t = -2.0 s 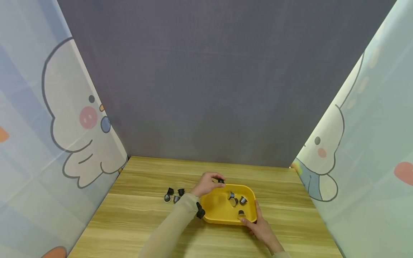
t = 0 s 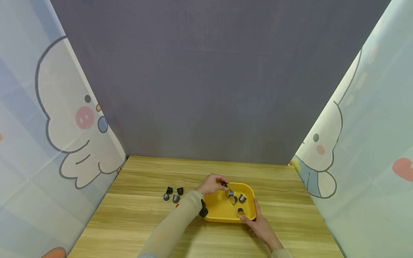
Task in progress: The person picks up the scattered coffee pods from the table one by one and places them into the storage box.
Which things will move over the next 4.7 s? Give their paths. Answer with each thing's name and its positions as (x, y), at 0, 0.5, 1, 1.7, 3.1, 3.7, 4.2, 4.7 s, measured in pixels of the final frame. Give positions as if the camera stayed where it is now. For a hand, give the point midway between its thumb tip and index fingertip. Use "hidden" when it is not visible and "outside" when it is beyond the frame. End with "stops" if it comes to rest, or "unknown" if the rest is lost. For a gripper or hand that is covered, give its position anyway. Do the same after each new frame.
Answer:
black coffee pod: (224, 185) (222, 195) stops
left hand: (228, 190) (228, 190) (224, 186) (205, 181) (164, 198) stops

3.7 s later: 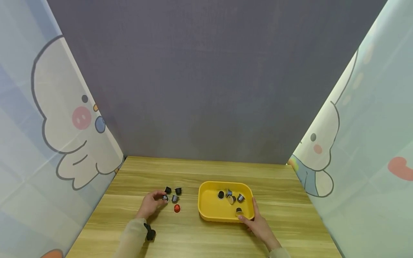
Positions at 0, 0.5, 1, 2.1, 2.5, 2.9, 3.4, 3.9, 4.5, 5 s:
silver coffee pod: (165, 198) (165, 198) (165, 197) (172, 190) (178, 187) (186, 187) (199, 185) (209, 183) (219, 182) (223, 185)
left hand: (163, 203) (164, 203) (163, 200) (170, 193) (177, 190) (185, 189) (199, 188) (209, 186) (221, 185) (226, 189)

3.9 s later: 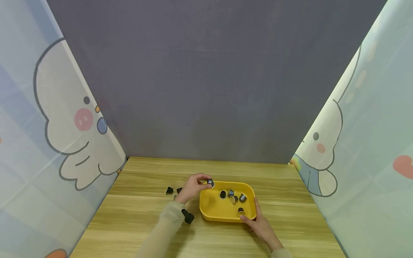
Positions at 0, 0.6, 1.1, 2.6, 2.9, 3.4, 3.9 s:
silver coffee pod: (210, 183) (220, 182) (225, 185) (229, 190) (228, 194) (228, 199) (227, 201)
left hand: (211, 186) (222, 185) (227, 189) (231, 195) (230, 198) stops

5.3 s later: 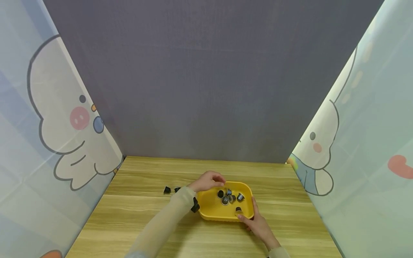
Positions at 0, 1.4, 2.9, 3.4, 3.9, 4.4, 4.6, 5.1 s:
silver coffee pod: (174, 198) (174, 198) (172, 198) (172, 199) (171, 198) (171, 194) (171, 192) (173, 189)
left hand: (225, 187) (179, 195) (172, 204) (172, 204) (172, 203) (170, 199) (170, 197) (173, 193)

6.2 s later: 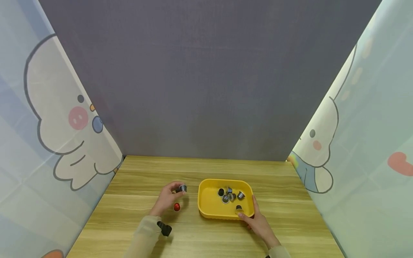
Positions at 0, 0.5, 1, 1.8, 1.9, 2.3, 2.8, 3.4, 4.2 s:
silver coffee pod: (183, 188) (191, 188) (199, 187) (214, 183) (216, 183) (221, 184) (227, 186) (232, 184) (235, 188)
left hand: (183, 192) (191, 192) (200, 191) (216, 187) (218, 187) (224, 189) (230, 191) (236, 190) (239, 194)

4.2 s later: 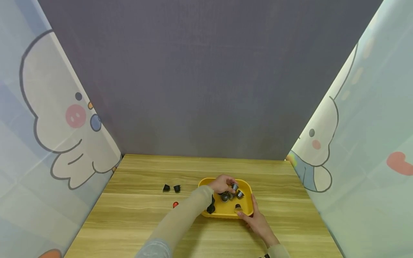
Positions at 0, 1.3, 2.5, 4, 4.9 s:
left hand: (238, 193) (240, 191) (235, 187) (192, 186) (176, 191)

